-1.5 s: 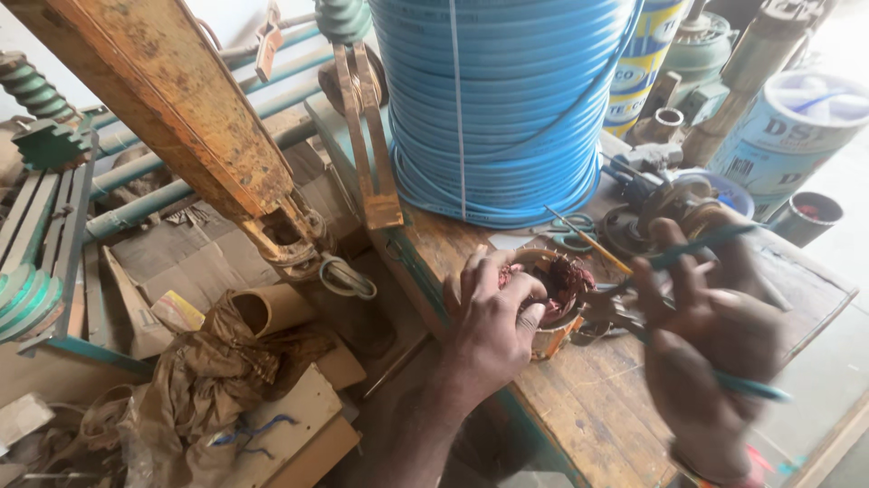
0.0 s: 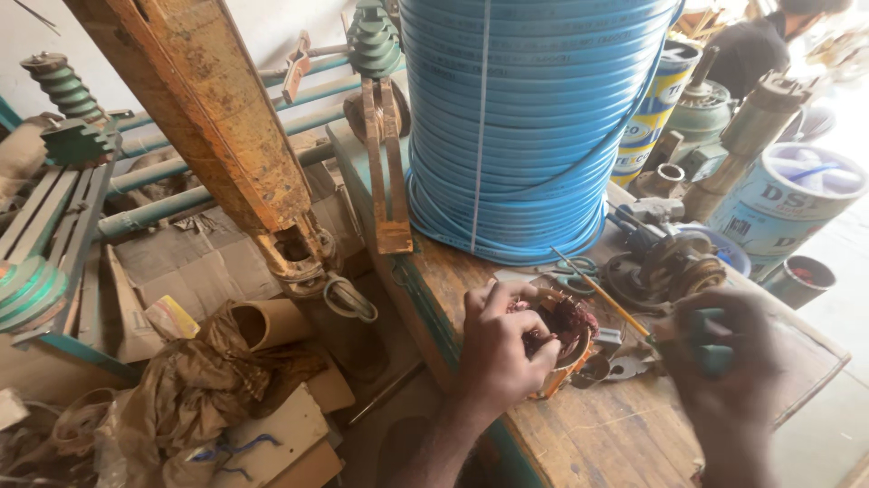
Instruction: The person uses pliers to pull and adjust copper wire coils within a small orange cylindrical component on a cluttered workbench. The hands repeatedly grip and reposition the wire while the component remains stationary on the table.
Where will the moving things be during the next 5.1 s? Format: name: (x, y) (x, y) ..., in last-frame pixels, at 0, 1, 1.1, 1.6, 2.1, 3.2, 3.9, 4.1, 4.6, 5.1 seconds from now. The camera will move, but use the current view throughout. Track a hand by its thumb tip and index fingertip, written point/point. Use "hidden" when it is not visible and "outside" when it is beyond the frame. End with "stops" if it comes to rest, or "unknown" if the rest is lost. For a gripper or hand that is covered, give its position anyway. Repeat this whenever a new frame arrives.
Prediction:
green-handled pliers: (703, 339) (603, 322) (654, 337) (661, 382) (673, 392) (590, 326) (703, 354) (669, 410) (683, 395) (650, 395)
left hand: (555, 344)/(548, 338) (543, 349)/(560, 345) (544, 343)/(560, 339) (552, 365)/(540, 354) (536, 325)/(549, 321) (527, 321)/(541, 298) (542, 368)/(549, 342) (554, 371)/(576, 330) (571, 321)/(559, 281) (532, 356)/(542, 351)
right hand: (660, 332)/(691, 311) (588, 320)/(607, 295) (635, 324)/(651, 309) (655, 366)/(672, 374) (678, 398)/(712, 342) (638, 308)/(641, 255) (681, 344)/(713, 323) (667, 376)/(687, 381) (659, 391)/(657, 385) (648, 391)/(640, 367)

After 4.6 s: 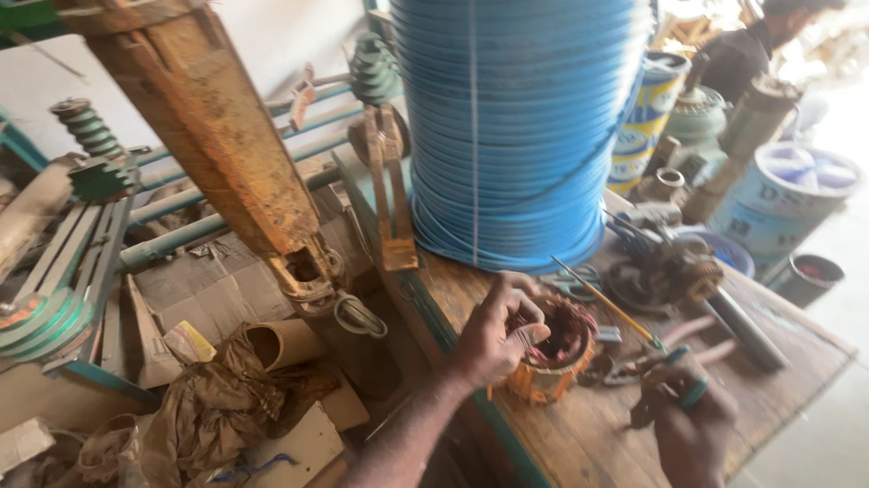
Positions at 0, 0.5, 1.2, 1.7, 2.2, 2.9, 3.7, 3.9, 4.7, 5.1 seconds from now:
green-handled pliers: (672, 386) (639, 389) (643, 359) (605, 350) (609, 358) (581, 335) (557, 314) (561, 317) (616, 279) (606, 289)
left hand: (553, 322)/(539, 285) (523, 359)/(532, 353) (517, 350)/(522, 347) (527, 351)/(523, 343) (525, 349)/(521, 349) (515, 330)/(502, 336) (513, 335)/(501, 338) (515, 335)/(501, 338) (527, 320)/(522, 314) (497, 295)/(501, 287)
right hand: (649, 384)/(646, 378) (637, 384)/(628, 361) (655, 385)/(696, 337) (603, 369)/(638, 324) (676, 348)/(661, 321) (533, 359)/(543, 271) (542, 323)/(545, 304) (545, 348)/(539, 303) (593, 271)/(603, 261) (611, 274)/(623, 252)

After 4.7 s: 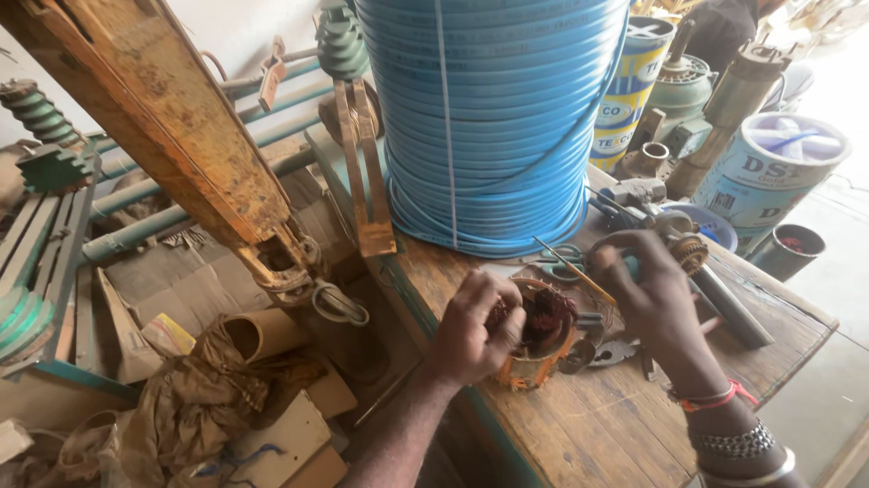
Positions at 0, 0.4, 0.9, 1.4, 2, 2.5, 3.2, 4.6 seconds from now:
green-handled pliers: (618, 268) (606, 278) (597, 285) stops
left hand: (525, 312)/(519, 306) (493, 287)/(498, 277) (518, 370)/(538, 294) (541, 300)/(548, 280) (541, 295)/(534, 285) (541, 297)/(540, 288) (536, 294)/(536, 290) (535, 296)/(534, 293)
right hand: (594, 260)/(604, 250) (613, 263)/(626, 240) (606, 311)/(577, 288) (591, 317)/(574, 295) (596, 310)/(574, 293) (600, 310)/(576, 292) (595, 311)/(573, 297) (597, 309)/(569, 297)

